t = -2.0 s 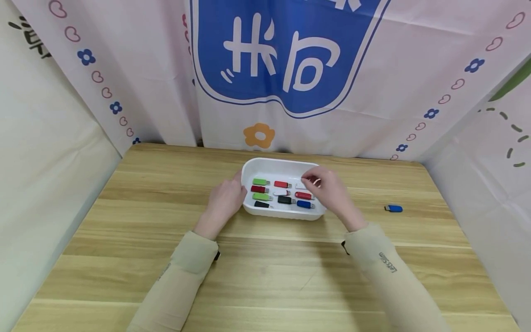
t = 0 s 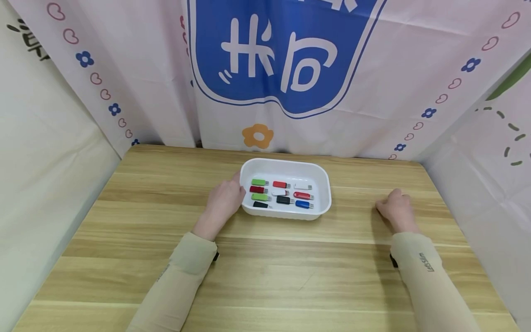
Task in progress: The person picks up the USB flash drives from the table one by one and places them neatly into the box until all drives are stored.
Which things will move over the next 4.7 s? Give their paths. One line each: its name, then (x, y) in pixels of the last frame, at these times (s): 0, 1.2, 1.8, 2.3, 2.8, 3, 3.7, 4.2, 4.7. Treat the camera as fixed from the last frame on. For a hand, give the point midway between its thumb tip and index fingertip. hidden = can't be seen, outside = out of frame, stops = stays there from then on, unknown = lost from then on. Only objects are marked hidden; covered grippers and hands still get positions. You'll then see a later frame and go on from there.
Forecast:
blue USB flash drive: hidden (377, 196) (361, 184) (341, 178) (325, 182) (317, 183) (292, 197) (286, 204) (283, 207)
right hand: (378, 202) (370, 198) (352, 184) (333, 179) (317, 183) (309, 185) (284, 198) (279, 205) (276, 207)

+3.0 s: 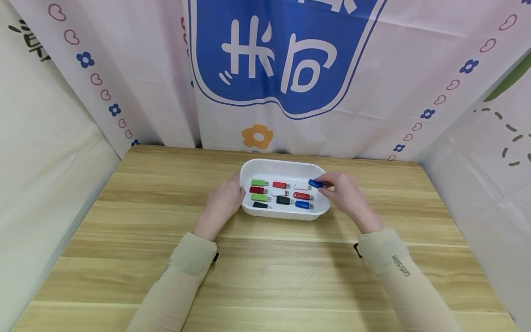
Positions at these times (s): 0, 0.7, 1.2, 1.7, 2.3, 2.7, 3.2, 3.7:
blue USB flash drive: (317, 184) (292, 197) (286, 204) (283, 207) stops
right hand: (309, 186) (284, 198) (279, 205) (276, 208) (273, 209) (273, 208) (273, 203) unknown

